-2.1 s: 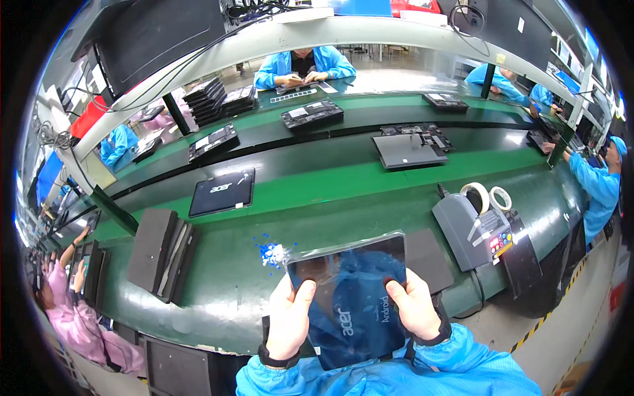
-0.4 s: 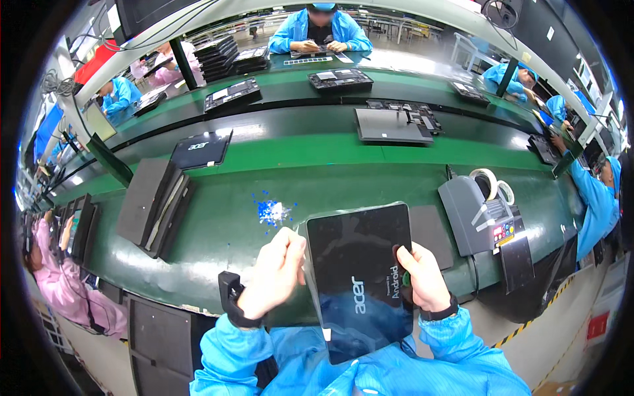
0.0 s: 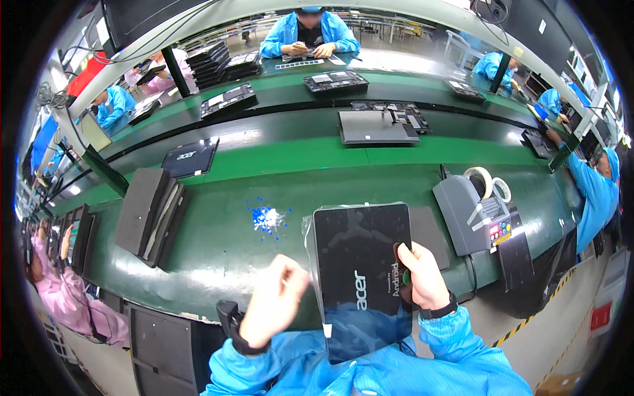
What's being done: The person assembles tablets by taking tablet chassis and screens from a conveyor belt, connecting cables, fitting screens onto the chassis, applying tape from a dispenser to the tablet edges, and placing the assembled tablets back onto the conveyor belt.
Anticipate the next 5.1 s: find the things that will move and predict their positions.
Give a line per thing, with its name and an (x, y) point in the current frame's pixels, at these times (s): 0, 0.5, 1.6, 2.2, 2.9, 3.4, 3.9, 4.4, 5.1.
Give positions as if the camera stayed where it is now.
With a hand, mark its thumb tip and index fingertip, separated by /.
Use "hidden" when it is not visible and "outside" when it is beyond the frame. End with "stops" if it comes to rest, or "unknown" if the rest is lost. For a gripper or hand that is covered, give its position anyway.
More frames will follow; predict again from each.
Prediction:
black Acer tablet with protective film: (363, 281) (361, 280) (366, 278) (374, 275) (375, 278) (383, 276) (410, 214) (411, 130) (390, 129)
tablet screen panel with silver back: (377, 127) (377, 127) (377, 127) (377, 127) (377, 127) (377, 127) (377, 127) (377, 127) (254, 114)
open tablet chassis with circuit boards: (393, 112) (393, 112) (393, 112) (393, 112) (393, 112) (393, 112) (393, 112) (393, 112) (288, 106)
small piece of masking tape: hidden hidden hidden (511, 248) (422, 241) (412, 237) hidden hidden (418, 146)
left hand: (303, 270)/(297, 278) (313, 281)/(313, 288) (314, 253)/(298, 228) (318, 251)/(305, 233) (315, 250)/(303, 231) (306, 255)/(294, 237) (283, 205)/(273, 185) (228, 279)/(224, 270) (242, 287)/(244, 282)
right hand: (401, 247)/(387, 246) (398, 245)/(385, 245) (397, 269)/(397, 258) (504, 252)/(500, 254) (407, 239)/(400, 246) (396, 243)/(400, 233) (397, 180)/(393, 190) (438, 145)/(445, 155) (327, 111)/(329, 122)

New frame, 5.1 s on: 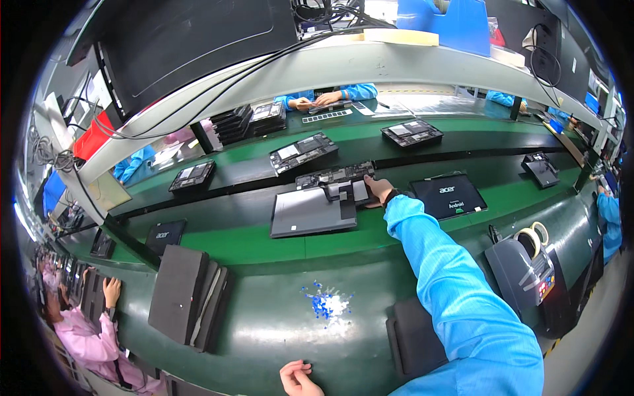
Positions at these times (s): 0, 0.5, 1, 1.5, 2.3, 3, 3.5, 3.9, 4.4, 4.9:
tablet screen panel with silver back: (313, 211) outside (448, 368) (422, 366) (424, 365) (433, 365) (426, 365) (387, 373) (496, 331) (469, 342)
open tablet chassis with circuit boards: (337, 182) (354, 190) (458, 313) (441, 310) (441, 310) (441, 310) (441, 310) (441, 310) (441, 310) hidden
left hand: (298, 368)/(301, 364) (292, 362)/(297, 360) (371, 374)/(382, 361) (364, 389)/(359, 381) (402, 334)/(391, 340) (409, 333)/(400, 331) (322, 298)/(313, 300) (352, 316)/(361, 321) (452, 286)/(432, 290) (369, 314)/(364, 318)
right hand: (368, 173)/(369, 183) (402, 175)/(394, 181) (495, 297)/(484, 302) (480, 346)/(476, 348) (480, 339)/(475, 340) (480, 338)/(475, 339) (482, 337)/(476, 339) (465, 344)/(448, 349) (543, 291)/(519, 295) (498, 305)/(500, 295)

